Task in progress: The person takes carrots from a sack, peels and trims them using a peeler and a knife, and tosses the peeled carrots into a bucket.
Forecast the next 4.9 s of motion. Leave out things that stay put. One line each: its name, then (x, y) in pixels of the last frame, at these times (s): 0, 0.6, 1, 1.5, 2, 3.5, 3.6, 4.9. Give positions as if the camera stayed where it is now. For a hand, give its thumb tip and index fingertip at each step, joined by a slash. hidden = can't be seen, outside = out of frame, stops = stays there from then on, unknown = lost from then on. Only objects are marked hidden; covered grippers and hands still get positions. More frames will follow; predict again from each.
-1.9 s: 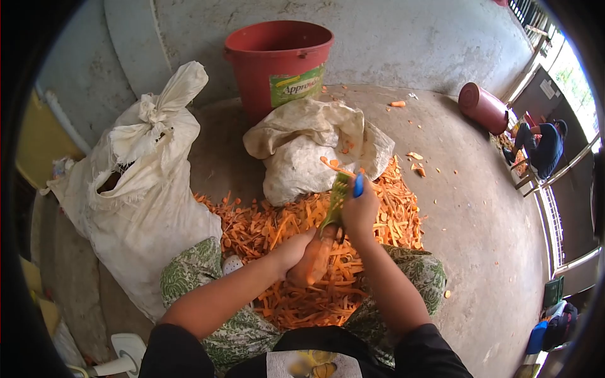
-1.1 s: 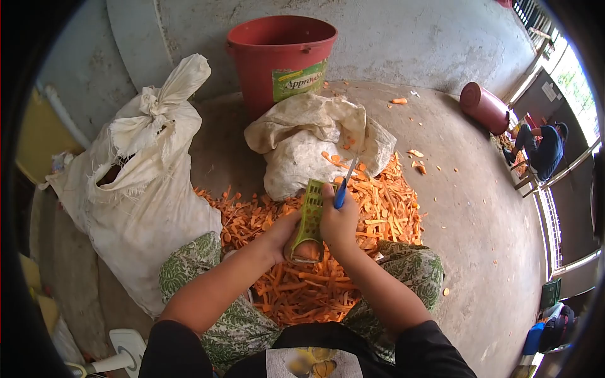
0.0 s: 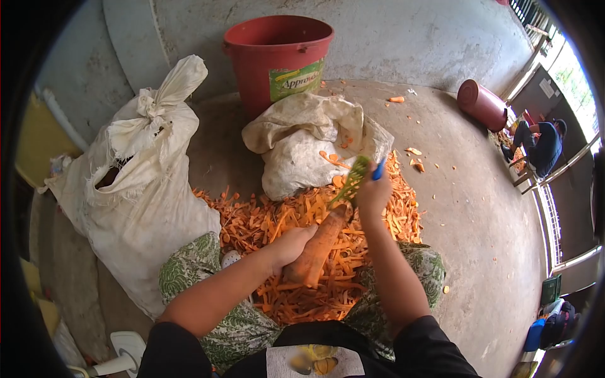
large orange carrot: (317, 249) (304, 244) (317, 250) (297, 239) (325, 255) (306, 224) (301, 235) (306, 228)
green grater-style peeler: (350, 183) (311, 216) (353, 182) (313, 211) (363, 178) (341, 193) (322, 206) (352, 185)
blue-handled knife: (381, 163) (350, 178) (381, 163) (354, 174) (393, 163) (387, 162) (363, 174) (398, 166)
left hand: (314, 224)/(323, 240) (303, 206)/(319, 215) (314, 224)/(322, 242) (303, 207)/(320, 218) (324, 233)/(335, 249) (304, 204)/(322, 218) (304, 204)/(323, 216) (305, 207)/(322, 222)
right hand: (371, 160)/(367, 170) (328, 179)/(325, 192) (374, 159)/(372, 167) (331, 176)/(327, 191) (385, 161)/(385, 165) (365, 162)/(356, 176) (342, 173)/(336, 187) (377, 162)/(373, 172)

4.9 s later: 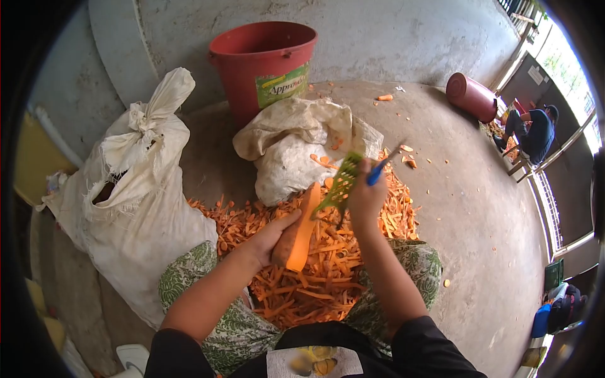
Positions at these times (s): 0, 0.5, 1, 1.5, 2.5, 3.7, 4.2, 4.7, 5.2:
green grater-style peeler: (339, 186) (327, 194) (303, 217) (342, 184) (315, 203) (301, 217) (308, 212) (336, 185) (301, 219)
blue-handled knife: (383, 164) (373, 164) (333, 182) (385, 161) (356, 173) (335, 181) (337, 182) (376, 162) (333, 186)
left hand: (295, 210)/(312, 223) (294, 204)/(312, 215) (300, 211)/(315, 218) (301, 215)/(314, 228) (297, 205)/(313, 218) (293, 208)/(307, 211) (293, 214)/(312, 222) (293, 210)/(310, 219) (290, 210)/(307, 214)
right hand: (362, 161)/(359, 171) (349, 167)/(342, 182) (318, 184)/(320, 196) (364, 159)/(355, 165) (333, 175)/(327, 184) (318, 183)/(318, 197) (322, 184)/(325, 194) (359, 161)/(352, 174) (318, 187)/(316, 199)

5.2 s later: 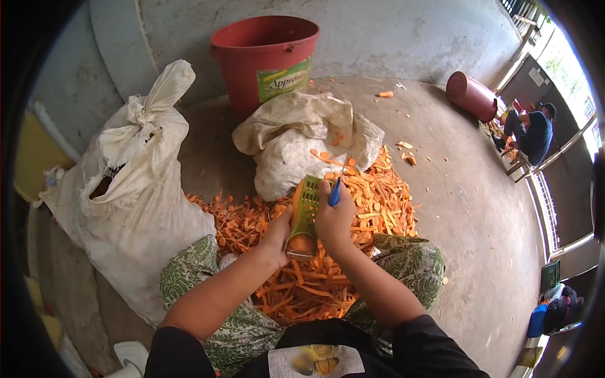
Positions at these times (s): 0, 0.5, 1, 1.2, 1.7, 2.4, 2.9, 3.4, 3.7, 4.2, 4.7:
large orange carrot: (299, 223) (301, 218) (312, 246) (300, 228) (293, 213) (307, 243) (324, 251) (298, 204) (295, 203) (284, 196) (296, 201)
green grater-style peeler: (305, 215) (309, 212) (383, 169) (347, 183) (336, 188) (313, 209) (380, 165) (340, 220) (335, 236) (303, 247) (327, 223)
blue-handled knife: (338, 180) (341, 178) (423, 157) (394, 161) (381, 163) (340, 178) (408, 158) (335, 180) (325, 199) (303, 183) (339, 167)
left hand: (293, 206)/(310, 209) (291, 204)/(311, 208) (307, 223)/(320, 242) (298, 211)/(309, 224) (285, 196)/(306, 206) (302, 207)/(321, 214) (313, 228)/(327, 244) (299, 226)/(293, 206) (295, 217)/(289, 200) (284, 193)/(288, 181) (281, 207)/(285, 192)
right hand: (323, 182)/(321, 194) (328, 180)/(328, 194) (409, 153)/(399, 162) (374, 157)/(363, 170) (360, 162)/(351, 176) (327, 182)/(332, 193) (400, 153)/(394, 162) (336, 191)/(341, 194) (328, 211)/(335, 214) (290, 212)/(286, 213) (325, 183)/(320, 191)

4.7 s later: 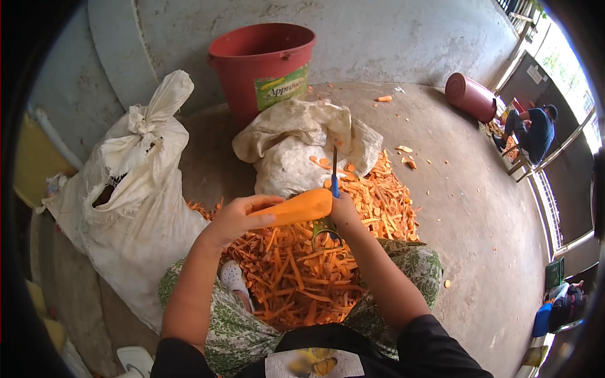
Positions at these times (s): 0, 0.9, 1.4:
large orange carrot: (291, 209) (289, 195) (284, 204)
green grater-style peeler: (323, 230) (329, 241) (336, 211)
blue-handled knife: (335, 174) (303, 197) (338, 176)
left hand: (275, 216)/(280, 201) (295, 221)/(290, 211) (291, 227)/(282, 199)
right hand: (321, 191)/(316, 199) (327, 205)/(332, 203) (341, 186)/(345, 189)

